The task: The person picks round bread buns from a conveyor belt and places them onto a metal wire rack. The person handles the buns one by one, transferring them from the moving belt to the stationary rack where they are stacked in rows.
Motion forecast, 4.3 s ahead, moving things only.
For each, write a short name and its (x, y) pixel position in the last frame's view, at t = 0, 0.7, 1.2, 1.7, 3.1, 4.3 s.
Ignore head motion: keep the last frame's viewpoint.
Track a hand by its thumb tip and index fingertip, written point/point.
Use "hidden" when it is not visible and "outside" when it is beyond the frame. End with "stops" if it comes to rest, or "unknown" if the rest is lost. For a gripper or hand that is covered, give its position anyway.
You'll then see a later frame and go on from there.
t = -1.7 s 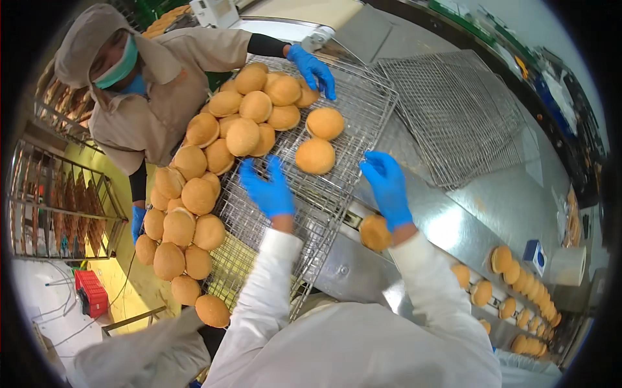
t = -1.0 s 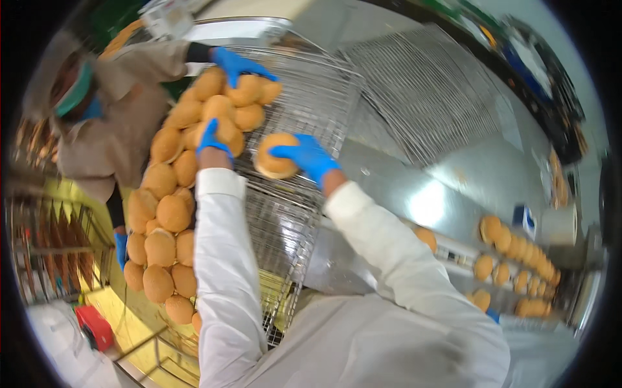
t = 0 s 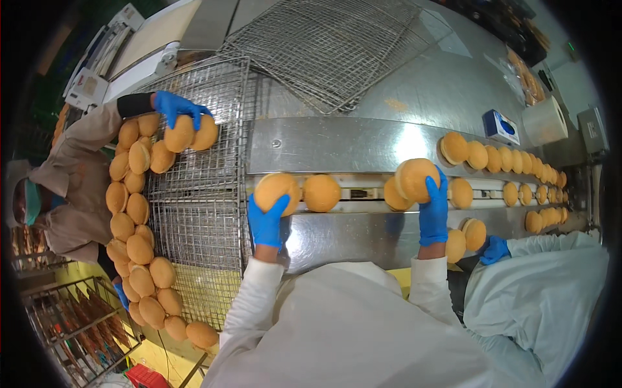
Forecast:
round bread bun: (418, 180) (291, 234) (297, 194) (273, 207) (371, 194) hidden
round bread bun: (179, 133) (179, 133) (214, 181) (310, 194) (310, 194) hidden
round bread bun: (202, 132) (202, 132) (202, 132) (202, 132) (280, 198) (399, 202)
round bread bun: hidden (158, 157) (158, 157) (158, 157) (175, 155) (326, 196)
round bread bun: hidden (129, 165) (129, 165) (129, 165) (129, 165) (265, 212)
left hand: (286, 196)/(269, 185) (279, 226)/(267, 205) (237, 174)/(211, 165) (243, 175)/(232, 166) (181, 163)/(179, 144) (211, 223)/(194, 190)
right hand: (430, 179)/(432, 168) (295, 228)/(294, 205) (303, 192)/(308, 170) (276, 215)/(283, 181) (289, 202)/(292, 182) (281, 203)/(284, 180)

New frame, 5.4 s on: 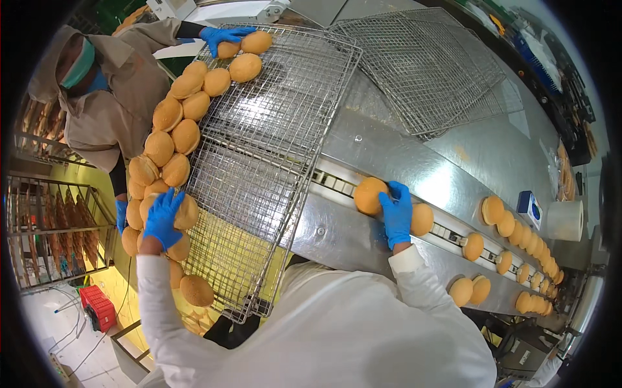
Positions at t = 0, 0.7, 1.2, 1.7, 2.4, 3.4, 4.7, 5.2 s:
round bread bun: (371, 196) (414, 214) (414, 214) (414, 214) (414, 214) hidden hidden hidden
round bread bun: (183, 210) (307, 219) (408, 219) (434, 225) (434, 225) hidden hidden hidden
round bread bun: (196, 290) (198, 291) (199, 292) (345, 236) (430, 222) (430, 222) hidden hidden
round bread bun: (170, 275) (170, 275) (170, 275) (166, 271) (358, 240) (479, 231) (479, 231) hidden
round bread bun: hidden (287, 109) (287, 109) (287, 109) (287, 109) (392, 203) (418, 216) (418, 216)
round bread bun: hidden (232, 133) (232, 133) (232, 133) (232, 133) (247, 126) (339, 192) (400, 208)
left hand: (181, 231)/(180, 194) (301, 223)/(296, 197) (200, 287)/(187, 294) (165, 266)/(160, 269) (321, 221)/(315, 198) (248, 133)/(225, 116) (349, 211)/(342, 164) (261, 107)/(237, 88)
right hand: (381, 195)/(391, 185) (310, 240)/(315, 200) (409, 205)/(422, 192) (337, 232)/(339, 207) (347, 236)/(345, 210) (394, 203)/(406, 191) (336, 190)/(338, 173) (415, 203)/(425, 201)

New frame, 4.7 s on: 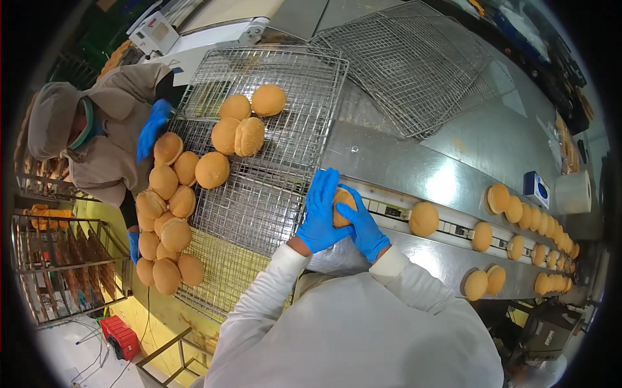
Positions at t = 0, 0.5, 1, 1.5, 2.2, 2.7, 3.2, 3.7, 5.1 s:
round bread bun: (342, 207) (406, 212) (439, 224) (439, 224) hidden hidden hidden hidden hidden
round bread bun: (249, 137) (245, 127) (377, 205) (377, 205) (377, 205) hidden hidden hidden hidden
round bread bun: (212, 170) (212, 170) (212, 170) (226, 177) (360, 199) (375, 213) (375, 213) (375, 213) hidden
round bread bun: hidden hidden (250, 135) (247, 134) (424, 216) (450, 221) (477, 227) (477, 227) hidden
round bread bun: (268, 100) (268, 100) (268, 100) (268, 100) (268, 100) (283, 95) (365, 184) (413, 212) (500, 240)
round bread bun: (235, 109) (235, 109) (235, 109) (235, 109) (235, 109) (236, 100) (246, 116) (348, 193) (452, 226)
round bread bun: hidden hidden hidden (219, 143) (219, 143) (219, 143) (219, 143) (219, 143) (416, 213)
round bread bun: hidden hidden hidden hidden hidden hidden hidden (205, 179) (238, 148)
left hand: (355, 223)/(342, 178) (257, 130)/(232, 115) (354, 193)/(343, 174) (236, 179)/(211, 183) (364, 206)/(350, 183) (254, 103)/(239, 88) (256, 130)/(253, 105) (353, 190)/(332, 176) (242, 148)/(237, 140)
right hand: (340, 204)/(341, 186) (420, 205)/(429, 202) (402, 190)/(405, 182) (242, 135)/(267, 115) (429, 211)/(440, 202) (291, 93)/(311, 77) (372, 192)/(380, 175) (407, 205)/(423, 190) (416, 220)/(433, 211)

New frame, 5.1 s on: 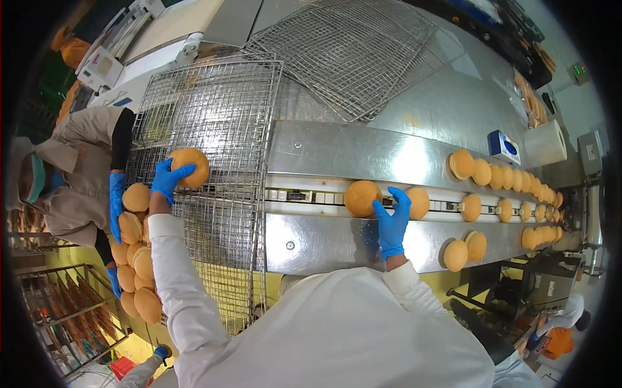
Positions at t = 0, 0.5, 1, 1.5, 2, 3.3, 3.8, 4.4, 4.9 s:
round bread bun: (363, 198) (412, 207) (452, 224) (452, 224) hidden hidden hidden hidden hidden
round bread bun: (188, 168) (318, 197) (354, 202) (324, 201) (357, 210) hidden hidden hidden hidden
round bread bun: hidden (184, 235) (184, 235) (184, 235) (180, 260) hidden (377, 211) (377, 211) hidden
round bread bun: hidden hidden hidden (162, 203) (165, 199) (189, 210) (259, 261) (392, 205) (392, 205)
round bread bun: hidden (147, 263) (147, 263) (147, 263) (147, 263) (141, 265) (161, 293) (165, 279) (369, 203)
left hand: (191, 167)/(186, 159) (316, 196)/(300, 186) (303, 232)/(292, 220) (227, 245)/(216, 239) (166, 198)/(151, 192) (153, 268)/(129, 266) (160, 294)/(155, 291) (160, 275)/(155, 278) (377, 204)/(358, 187)
right hand: (376, 204)/(392, 191) (395, 198)/(405, 186) (355, 196)/(358, 178) (330, 190)/(336, 175) (197, 263)/(194, 238) (200, 192)/(205, 170) (267, 271)/(260, 238) (409, 196)/(422, 182) (422, 198)/(430, 185)

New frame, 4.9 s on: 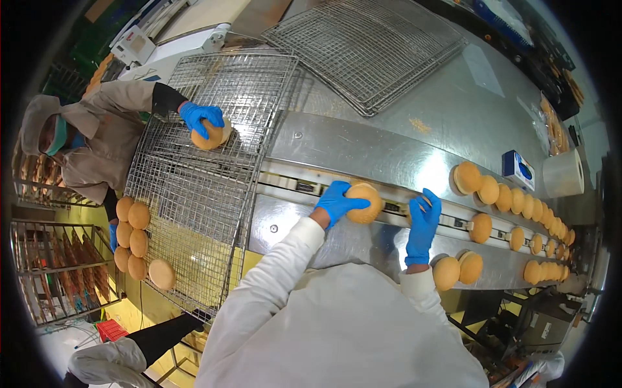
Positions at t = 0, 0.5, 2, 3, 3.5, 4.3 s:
round bread bun: (363, 203) (311, 183) (448, 223) hidden hidden hidden
round bread bun: (161, 275) (161, 275) (377, 204) (447, 216) (447, 216) hidden
round bread bun: hidden (134, 242) (277, 192) (390, 202) (390, 202) hidden
round bread bun: hidden hidden (207, 162) (217, 192) (383, 202) (414, 205)
round bread bun: hidden hidden (179, 171) (186, 181) (315, 186) (357, 192)
round bread bun: hidden hidden hidden (144, 224) (144, 224) (178, 154)
left hand: (365, 202)/(351, 184) (293, 176)/(273, 165) (291, 204)/(271, 177) (199, 180)/(177, 174) (325, 189)/(308, 173) (182, 155)/(175, 146)
right hand: (414, 203)/(425, 191) (380, 179)/(385, 166) (393, 192)/(408, 181) (225, 206)/(238, 176) (399, 193)/(413, 183) (220, 143)/(238, 126)

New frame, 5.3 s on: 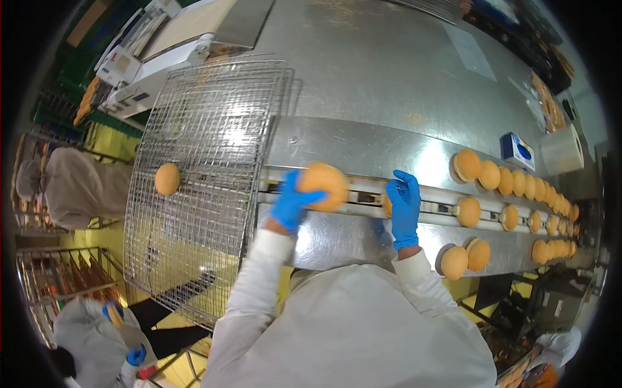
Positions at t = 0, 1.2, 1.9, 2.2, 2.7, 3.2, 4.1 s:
metal wire racks: (199, 184) (199, 184) (199, 184) (199, 184) (199, 186) (276, 166) (405, 49)
round bread bun: (389, 202) (370, 202) hidden hidden hidden hidden hidden
round bread bun: (167, 178) (213, 200) (337, 193) (383, 191) (383, 191) (383, 191) hidden
round bread bun: (134, 205) (134, 205) (282, 184) (297, 186) stops
left hand: (326, 194)/(321, 172) (216, 228)/(197, 189) (288, 177)/(270, 165) (204, 254)/(179, 260) (188, 303)/(192, 307) (194, 269)/(198, 268) (317, 113)/(324, 109)
right hand: (392, 188)/(399, 175) (223, 196)/(225, 173) (326, 184)/(336, 166) (300, 132)/(310, 119) (276, 97)/(277, 98) (403, 111)/(401, 111) (483, 267)/(493, 264)

